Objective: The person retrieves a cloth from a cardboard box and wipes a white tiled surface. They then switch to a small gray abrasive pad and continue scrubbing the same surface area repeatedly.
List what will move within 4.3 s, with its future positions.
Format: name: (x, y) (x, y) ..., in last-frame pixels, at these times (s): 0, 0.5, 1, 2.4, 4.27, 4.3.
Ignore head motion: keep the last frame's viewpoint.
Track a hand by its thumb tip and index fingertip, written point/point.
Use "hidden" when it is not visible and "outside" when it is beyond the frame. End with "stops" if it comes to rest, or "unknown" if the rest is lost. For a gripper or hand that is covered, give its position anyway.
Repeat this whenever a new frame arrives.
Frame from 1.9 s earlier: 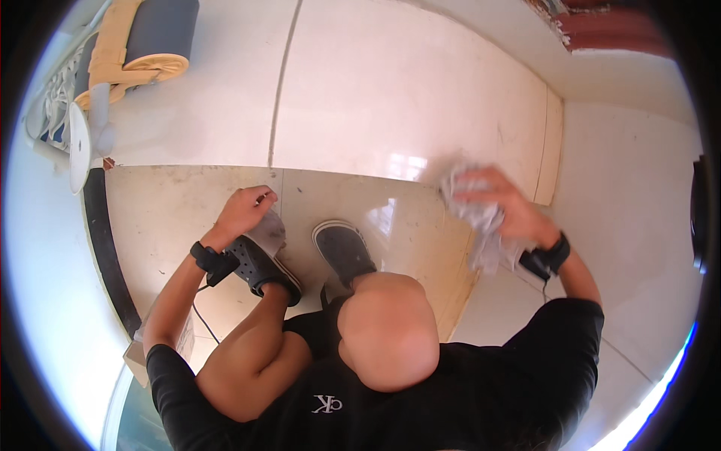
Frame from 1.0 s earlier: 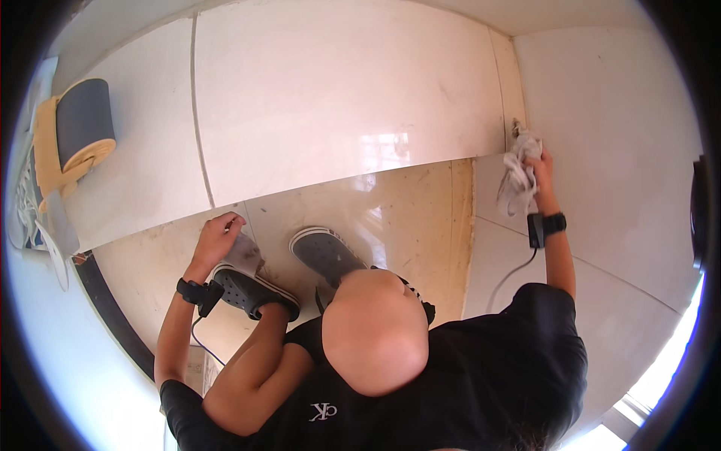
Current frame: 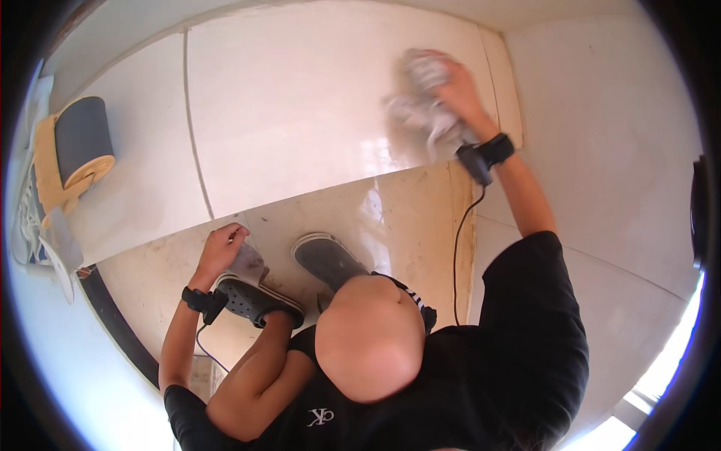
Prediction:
crumpled white rag: (426, 101) (505, 109) (433, 61) (385, 46) (441, 227) (441, 227)
small gray scrubbing cloth: (247, 263) (243, 258) (217, 223) (223, 277) (301, 240) (311, 238)
left hand: (243, 231)/(245, 234) (237, 226)/(239, 230) (211, 195)/(214, 198) (214, 249)/(218, 252) (297, 211)/(297, 216) (305, 206)/(305, 213)
right hand: (436, 92)/(423, 68) (502, 85)/(511, 73) (442, 59)/(443, 31) (385, 33)/(376, 10) (379, 230)/(367, 209) (365, 232)/(353, 207)

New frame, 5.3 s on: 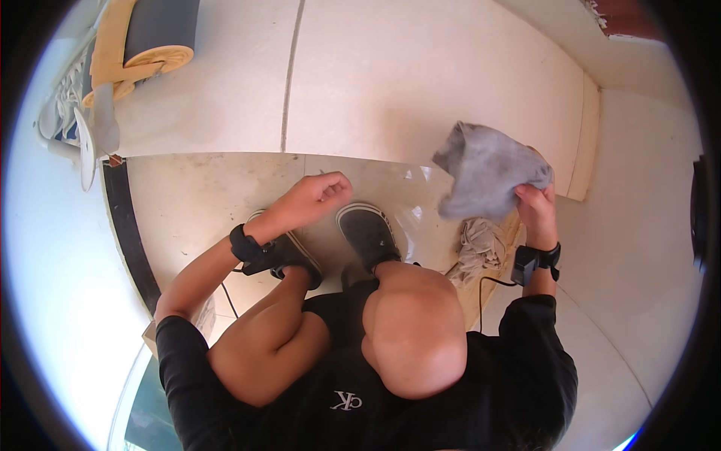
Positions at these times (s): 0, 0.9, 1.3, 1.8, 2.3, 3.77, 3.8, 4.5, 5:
small gray scrubbing cloth: (488, 171) (363, 193) (367, 201) (353, 202) (309, 104) (426, 66) (409, 56) (246, 102) (224, 74)
left hand: (347, 194)/(348, 197) (349, 239)/(345, 231) (327, 194)/(325, 185) (328, 215)/(340, 185) (290, 218)/(290, 210) (271, 220)/(270, 213) (274, 224)/(273, 217) (169, 79)/(164, 78) (169, 78)/(159, 67)
right hand: (512, 189)/(507, 161) (403, 241)/(402, 166) (385, 200)/(383, 185) (339, 217)/(337, 170) (331, 116)/(314, 96) (452, 96)/(428, 59) (436, 83)/(410, 47) (280, 84)/(250, 74) (254, 59)/(225, 49)

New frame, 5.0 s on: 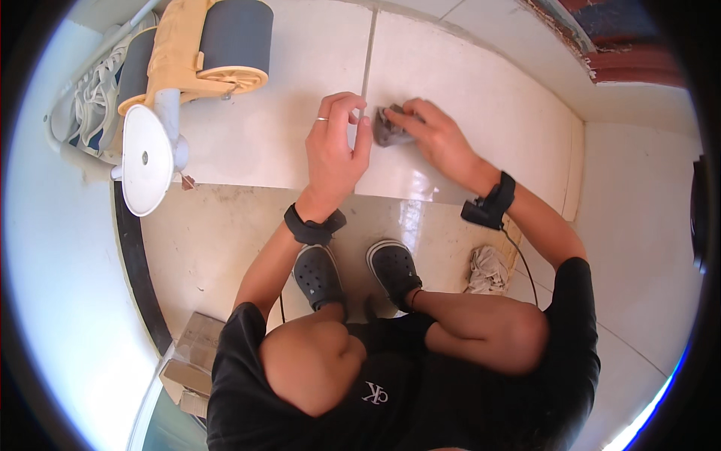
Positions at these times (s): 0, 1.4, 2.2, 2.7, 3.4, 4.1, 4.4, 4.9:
small gray scrubbing cloth: (391, 126) (335, 137) (288, 208) (265, 235) (220, 194) (224, 249) (218, 205) (305, 233)
left hand: (363, 119)/(363, 105) (355, 154)/(361, 151) (265, 243)/(266, 240) (197, 192)/(185, 174) (194, 267)/(201, 257) (202, 286)/(208, 274) (202, 278)/(208, 266) (217, 259)/(223, 248)
right hand: (422, 122)/(398, 105) (364, 140)/(333, 123) (312, 186)/(276, 182) (297, 228)/(263, 223) (249, 202)/(229, 192) (247, 234)/(229, 233) (244, 201)/(224, 199) (327, 227)/(295, 231)

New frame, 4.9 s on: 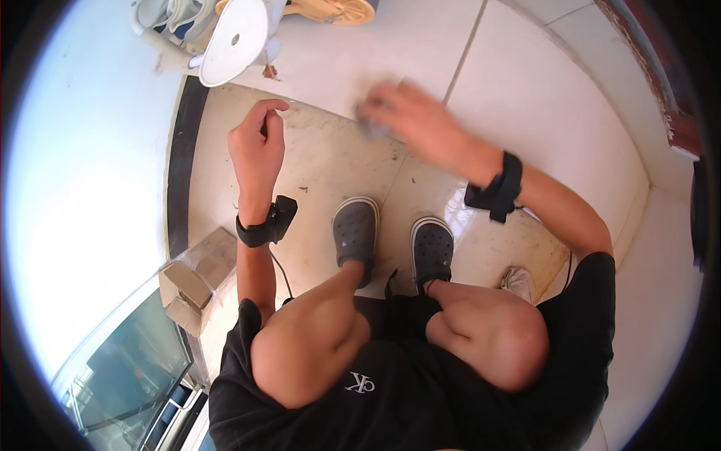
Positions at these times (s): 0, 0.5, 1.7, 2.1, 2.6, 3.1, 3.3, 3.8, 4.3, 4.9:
small gray scrubbing cloth: (373, 120) (417, 14) (440, 166) (496, 118) (466, 152) (557, 50) (541, 60) (553, 49) (533, 31) outside
left hand: (272, 113)/(282, 106) (282, 115)/(292, 108) (300, 124)/(310, 119) (346, 93)/(360, 86) (424, 96)/(426, 88) (461, 72)/(456, 75) (467, 66)/(457, 73) (461, 66)/(449, 75) (435, 58)/(421, 69) (416, 66)/(401, 72)
right hand: (396, 124)/(363, 113) (438, 28)/(403, 9) (467, 160)/(428, 161) (527, 128)/(494, 103) (488, 158)/(466, 139) (566, 71)/(555, 41) (563, 76)/(546, 44) (561, 64)/(545, 35) (546, 43)/(528, 17) (499, 9)/outside

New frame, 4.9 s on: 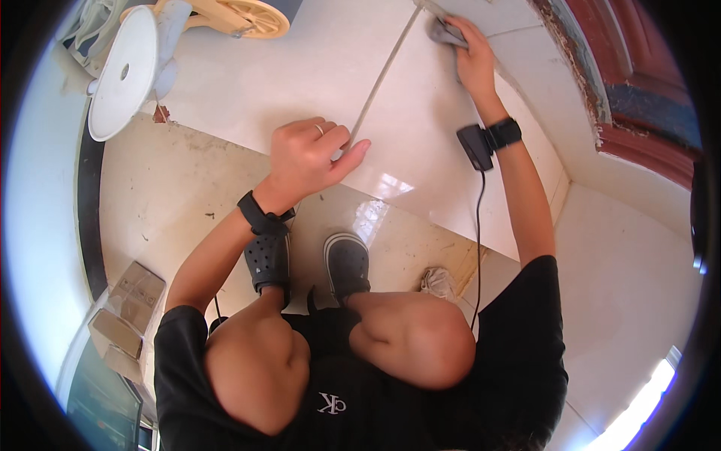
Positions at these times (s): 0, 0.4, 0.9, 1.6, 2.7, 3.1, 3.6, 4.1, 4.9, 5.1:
small gray scrubbing cloth: (447, 33) (451, 68) (440, 132) (451, 58) (403, 221) (463, 245) (516, 194) (477, 165) (450, 188) (453, 161)
left hand: (359, 137)/(340, 145) (362, 144)/(339, 155) (378, 155)/(357, 163) (361, 155)/(353, 163) (382, 168)/(370, 180) (417, 177)/(405, 188) (438, 169)/(423, 183) (401, 135)/(392, 150) (400, 148)/(389, 161) (403, 148)/(390, 159)
right hand: (463, 47)/(449, 21) (464, 78)/(445, 49) (464, 132)/(441, 111) (458, 74)/(444, 45) (428, 218)/(401, 224) (477, 245)/(462, 245) (521, 199)/(517, 184) (494, 168)/(480, 152) (471, 169)/(449, 163) (465, 154)/(443, 150)

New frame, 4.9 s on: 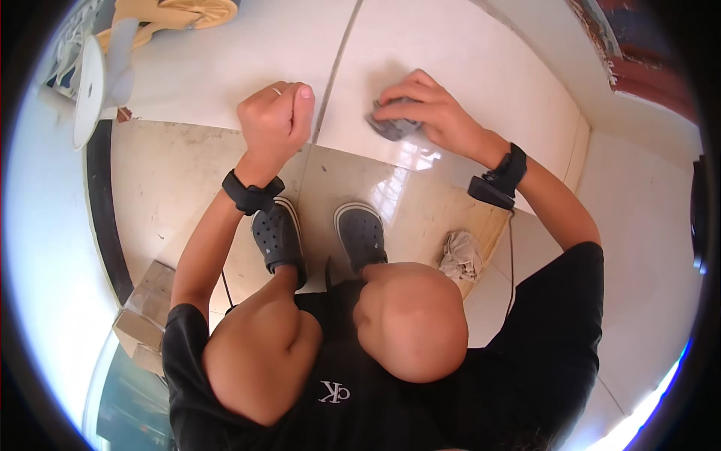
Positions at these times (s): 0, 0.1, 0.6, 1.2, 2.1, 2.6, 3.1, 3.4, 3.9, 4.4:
small gray scrubbing cloth: (393, 121) (388, 86) (446, 161) (551, 128) (547, 93) (551, 64) (543, 68) (549, 71) (530, 61) (530, 55)
left hand: (298, 83)/(299, 103) (304, 82)/(300, 100) (311, 89)/(309, 109) (386, 82)/(378, 107) (376, 55)/(370, 78) (371, 48)/(365, 73) (364, 60)/(358, 82) (358, 63)/(355, 85) (343, 63)/(340, 83) (335, 60)/(334, 81)
right hand: (422, 93)/(379, 88) (407, 75)/(366, 74) (466, 153)/(441, 153) (554, 138)/(550, 117) (558, 105)/(552, 79) (554, 81)/(549, 56) (551, 86)/(544, 63) (550, 85)/(543, 59) (548, 79)/(537, 54) (551, 77)/(538, 54)

